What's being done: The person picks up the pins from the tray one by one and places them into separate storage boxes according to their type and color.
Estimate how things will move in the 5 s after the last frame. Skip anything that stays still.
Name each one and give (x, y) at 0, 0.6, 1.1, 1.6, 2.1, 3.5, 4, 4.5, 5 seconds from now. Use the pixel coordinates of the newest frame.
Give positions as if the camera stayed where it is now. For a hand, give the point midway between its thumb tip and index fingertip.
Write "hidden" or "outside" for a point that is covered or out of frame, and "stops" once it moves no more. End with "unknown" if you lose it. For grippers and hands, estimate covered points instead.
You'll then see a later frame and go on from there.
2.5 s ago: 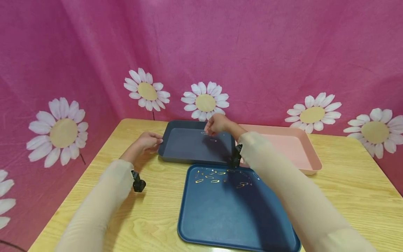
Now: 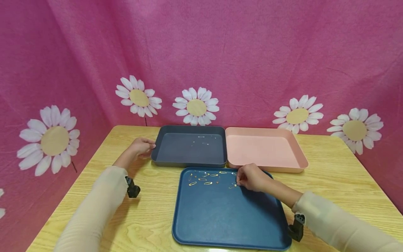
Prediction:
silver safety pin: (237, 183) (237, 185) (232, 180) (225, 171) (223, 162) (217, 135) (212, 138) stops
right hand: (239, 181) (241, 181) (235, 177) (230, 169) (227, 160) (219, 134) (213, 135) (221, 135) (232, 147)

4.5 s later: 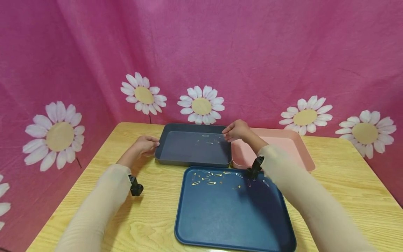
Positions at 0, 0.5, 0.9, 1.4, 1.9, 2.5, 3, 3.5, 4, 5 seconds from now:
silver safety pin: hidden hidden hidden hidden (240, 183) (247, 192) (246, 193) (245, 190) (239, 183) (223, 159)
right hand: (225, 135) (237, 147) (241, 165) (238, 175) (241, 180) (252, 192) (249, 191) (249, 188) (243, 182) (227, 158)

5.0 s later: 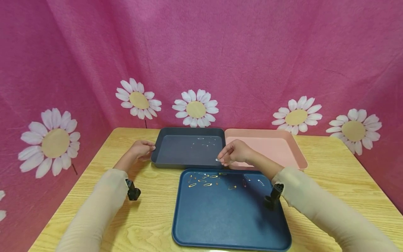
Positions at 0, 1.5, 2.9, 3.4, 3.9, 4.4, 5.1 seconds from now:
silver safety pin: (219, 160) (200, 138) (196, 146) stops
right hand: (222, 159) (205, 137) (239, 167) (246, 180) (244, 182) (246, 185) (243, 182)

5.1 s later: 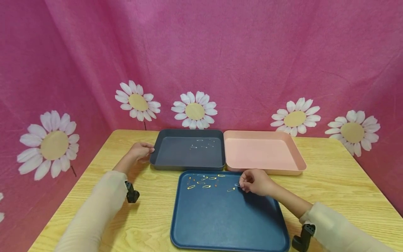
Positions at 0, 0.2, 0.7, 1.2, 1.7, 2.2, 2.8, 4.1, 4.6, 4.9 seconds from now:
silver safety pin: (237, 185) (235, 183) (227, 175) (220, 167) (214, 155) (212, 147) (207, 142) (203, 149) stops
right hand: (241, 183) (238, 181) (231, 174) (224, 167) (219, 154) (216, 146) (212, 141) (229, 154) (243, 167) (248, 175)

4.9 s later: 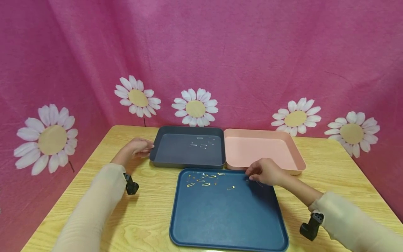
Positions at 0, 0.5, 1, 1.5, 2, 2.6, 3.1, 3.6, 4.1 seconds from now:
silver safety pin: (247, 180) (245, 183) (246, 187) (245, 187) (241, 188) (229, 179) (219, 162) (209, 145) (200, 139)
right hand: (248, 174) (246, 182) (247, 182) (248, 184) (245, 184) (233, 176) (223, 161) (214, 144) (204, 138)

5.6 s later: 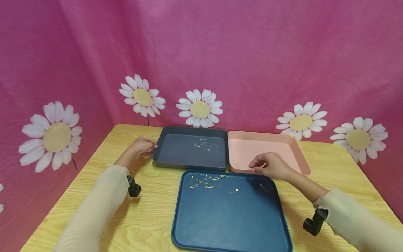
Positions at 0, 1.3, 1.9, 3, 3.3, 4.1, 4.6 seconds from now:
silver safety pin: (263, 188) (260, 188) (251, 186) (226, 155) (223, 152) (221, 145) (219, 153)
right hand: (252, 168) (261, 187) (253, 184) (230, 155) (228, 151) (224, 143) (238, 150)

